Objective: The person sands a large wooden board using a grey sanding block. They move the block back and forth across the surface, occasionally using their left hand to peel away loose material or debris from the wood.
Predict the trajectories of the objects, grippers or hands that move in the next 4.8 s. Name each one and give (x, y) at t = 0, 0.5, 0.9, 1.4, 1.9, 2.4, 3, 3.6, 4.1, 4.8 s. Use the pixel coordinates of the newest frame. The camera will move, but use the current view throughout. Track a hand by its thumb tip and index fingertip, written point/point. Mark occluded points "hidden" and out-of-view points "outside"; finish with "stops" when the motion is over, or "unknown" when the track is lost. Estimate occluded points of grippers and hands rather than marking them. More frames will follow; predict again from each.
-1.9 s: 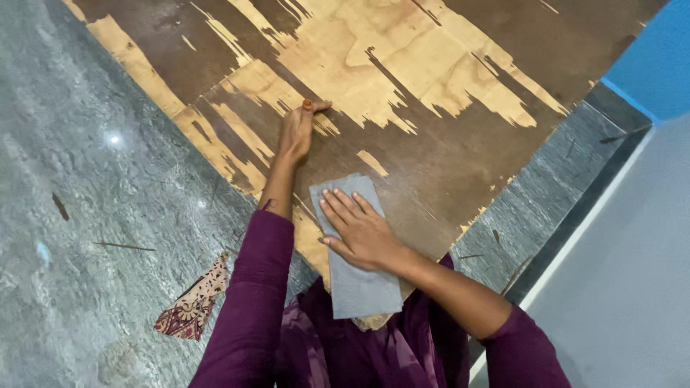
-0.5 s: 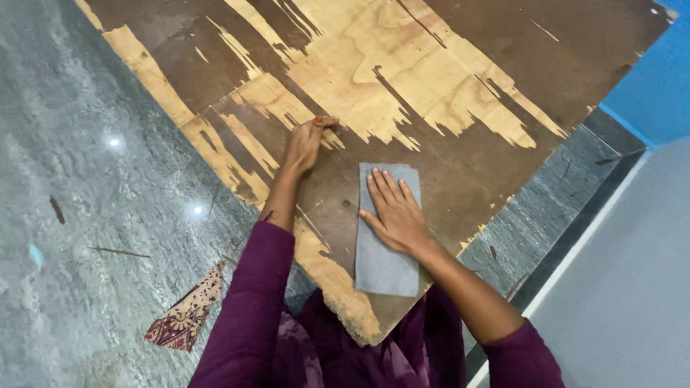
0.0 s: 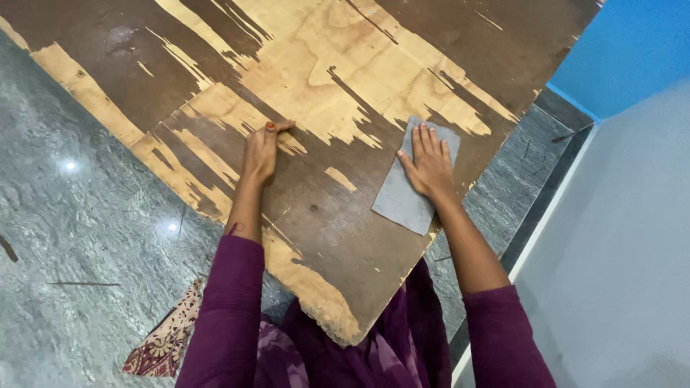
grey sandpaper sheet: (416, 176) (386, 246) (393, 191) (452, 160) (391, 241) (428, 170) (352, 212) (358, 188) (324, 242) (323, 237)
left hand: (269, 123)/(291, 125) (272, 121)/(291, 126) (275, 121)/(294, 125) (277, 120)/(295, 126) (275, 119)/(292, 124) (276, 120)/(294, 124) (272, 120)/(290, 126) (268, 116)/(287, 111) (261, 118)/(286, 116) (262, 117)/(288, 118)
right hand: (399, 153)/(418, 126) (363, 224)/(382, 192) (374, 170)/(390, 140) (443, 135)/(473, 124) (367, 218)/(397, 188) (409, 149)/(436, 124) (322, 209)/(326, 167) (328, 179)/(340, 139) (291, 251)/(283, 207) (287, 241)/(277, 199)

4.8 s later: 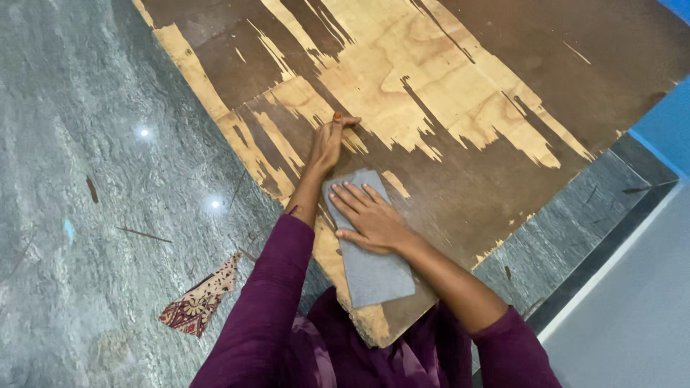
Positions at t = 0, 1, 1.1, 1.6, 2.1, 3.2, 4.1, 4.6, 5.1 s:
grey sandpaper sheet: (369, 238) (379, 275) (370, 258) (386, 203) (412, 273) (440, 243) (437, 203) (411, 268) (458, 234)
left hand: (336, 114)/(357, 120) (332, 111)/(354, 120) (332, 110)/(353, 119) (336, 111)/(355, 119) (339, 113)/(358, 121) (340, 115)/(358, 123) (335, 120)/(353, 125) (379, 151)/(370, 123) (456, 265)/(451, 213)
right hand: (335, 234)/(333, 193) (350, 267)/(344, 227) (339, 248)/(332, 210) (360, 189)/(364, 155) (387, 260)/(391, 222) (419, 224)/(430, 191) (419, 182)/(431, 153) (388, 249)/(410, 216) (448, 207)/(463, 182)

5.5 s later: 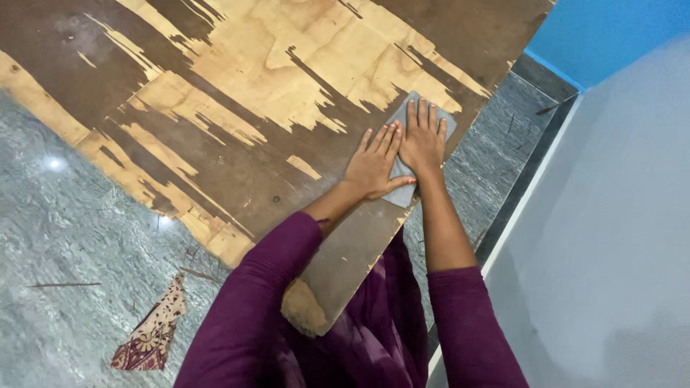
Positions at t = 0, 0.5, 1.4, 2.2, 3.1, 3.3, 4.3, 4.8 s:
grey sandpaper sheet: (412, 150) (379, 202) (295, 156) (329, 179) (353, 194) (356, 189) (379, 117) (358, 189)
left hand: (416, 179)/(398, 124) (378, 240)/(361, 187) (286, 176)/(261, 134) (333, 210)/(325, 171) (354, 230)/(337, 191) (356, 211)/(340, 175) (375, 125)/(365, 94) (354, 205)/(344, 170)
right hand: (399, 123)/(412, 100) (366, 179)/(379, 150) (274, 145)/(286, 112) (332, 172)/(349, 136) (356, 187)/(379, 153) (361, 180)/(386, 149) (383, 109)/(410, 88) (360, 180)/(386, 149)

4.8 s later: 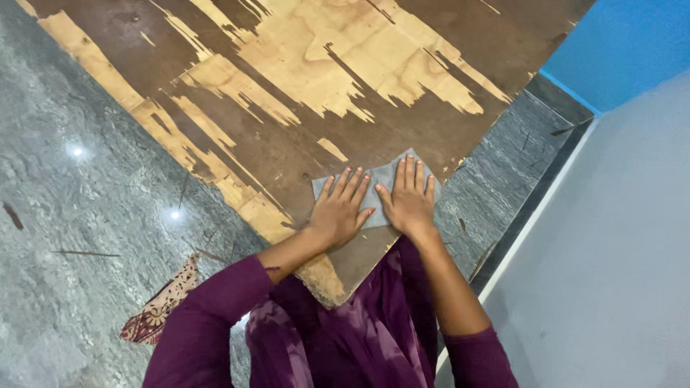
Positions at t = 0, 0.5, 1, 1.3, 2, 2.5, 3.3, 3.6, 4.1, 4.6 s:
grey sandpaper sheet: (375, 194) (310, 144) (314, 164) (340, 211) (289, 138) (324, 197) (350, 130) (353, 139) (351, 228) (392, 178)
left hand: (371, 209)/(365, 174) (302, 153)/(294, 125) (309, 177)/(297, 146) (334, 229)/(325, 193) (284, 146)/(270, 121) (323, 212)/(311, 179) (349, 141)/(339, 112) (349, 152)/(343, 124) (352, 249)/(346, 211) (392, 197)/(388, 162)
right hand: (377, 186)/(405, 159) (310, 138)/(335, 110) (315, 158)/(337, 125) (341, 208)/(362, 172) (287, 136)/(307, 105) (329, 200)/(342, 165) (349, 124)/(375, 101) (355, 135)/(380, 111) (354, 229)/(380, 194) (398, 164)/(428, 146)

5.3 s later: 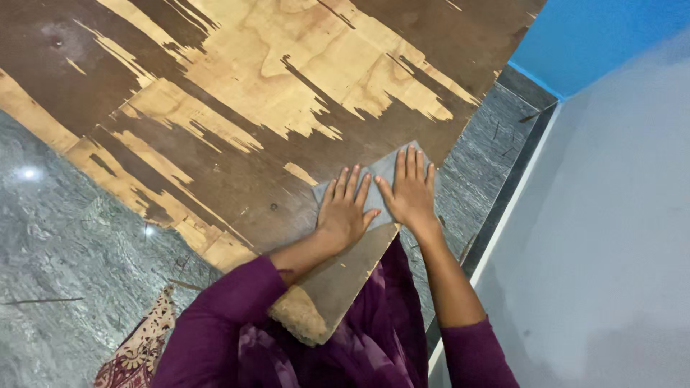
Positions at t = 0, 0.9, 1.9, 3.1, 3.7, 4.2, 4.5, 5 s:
grey sandpaper sheet: (374, 189) (331, 150) (375, 186) (352, 225) (278, 182) (317, 252) (355, 194) (276, 207)
left hand: (378, 213)/(367, 176) (242, 109)/(233, 98) (236, 107)/(232, 99) (233, 101)/(229, 96) (228, 99)/(227, 99) (229, 99)/(226, 95) (227, 100)/(226, 98) (224, 99)/(224, 102)
right hand: (378, 179)/(404, 153) (305, 143)/(323, 108) (354, 176)/(369, 141) (333, 224)/(331, 185) (249, 185)/(251, 144) (296, 264)/(288, 221) (329, 194)/(334, 155) (246, 221)/(241, 177)

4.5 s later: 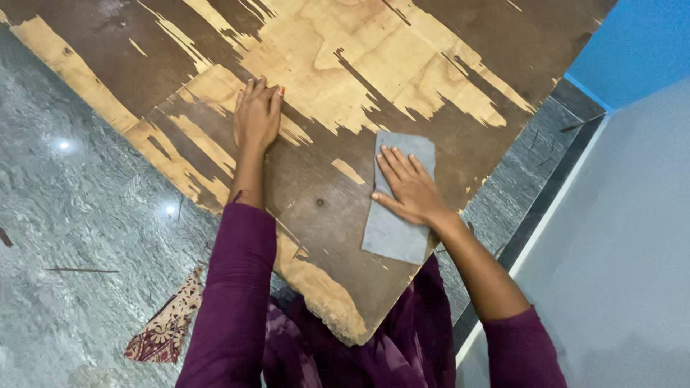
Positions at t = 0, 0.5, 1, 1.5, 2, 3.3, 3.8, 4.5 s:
grey sandpaper sheet: (400, 197) (320, 203) (364, 241) (426, 159) (397, 243) (424, 220) (365, 235) (443, 166)
left hand: (280, 91)/(278, 88) (277, 89)/(275, 92) (277, 92)/(274, 89) (278, 88)/(275, 92) (275, 88)/(276, 87) (265, 113)/(271, 91) stops
right hand: (374, 194)/(381, 155) (290, 214)/(288, 169) (334, 243)/(333, 197) (407, 145)/(427, 115) (369, 232)/(395, 194) (402, 204)/(435, 176) (335, 232)/(352, 186) (423, 149)/(456, 128)

